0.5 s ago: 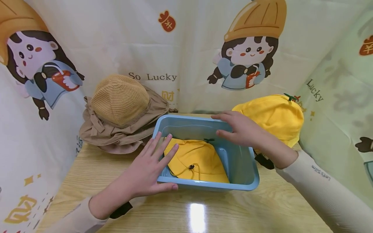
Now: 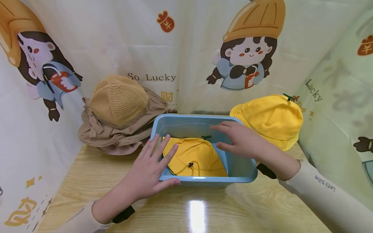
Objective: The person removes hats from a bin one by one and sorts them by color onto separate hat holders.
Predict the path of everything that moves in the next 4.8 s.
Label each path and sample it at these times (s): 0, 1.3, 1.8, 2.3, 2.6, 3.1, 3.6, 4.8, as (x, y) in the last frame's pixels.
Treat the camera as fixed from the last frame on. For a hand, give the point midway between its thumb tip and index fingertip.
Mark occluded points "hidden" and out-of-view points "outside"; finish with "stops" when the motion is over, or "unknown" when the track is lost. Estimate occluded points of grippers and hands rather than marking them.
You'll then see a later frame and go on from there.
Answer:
yellow bucket hat with green sprout: (195, 158) (195, 158) (191, 157) (188, 155) (187, 155) (196, 158) (205, 156) (225, 125)
right hand: (213, 138) (219, 179) unknown

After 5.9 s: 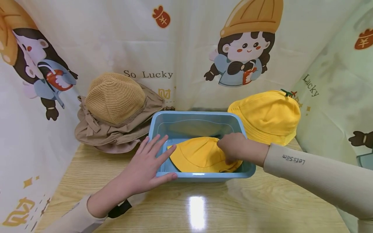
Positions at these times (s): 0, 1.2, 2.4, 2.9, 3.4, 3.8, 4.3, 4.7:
yellow bucket hat with green sprout: (203, 155) (204, 150) (232, 138) (296, 80) (274, 89) (271, 102) (272, 107) (272, 106)
right hand: (226, 159) (224, 130) (258, 106) (349, 52) (306, 97) (288, 122) (275, 132) (278, 130)

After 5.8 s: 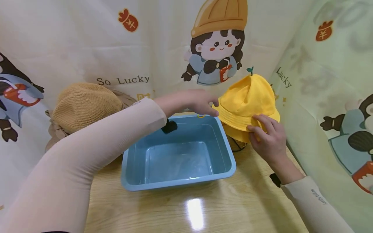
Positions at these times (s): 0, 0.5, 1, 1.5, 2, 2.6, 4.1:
yellow bucket hat with green sprout: (248, 103) (248, 104) (247, 106) (248, 106) (246, 107) (246, 111) hidden
left hand: (218, 111) (216, 112) (226, 109) (234, 108) (236, 107) (234, 111) unknown
right hand: (251, 130) (249, 132) (248, 134) (257, 123) (263, 104) (259, 112) unknown

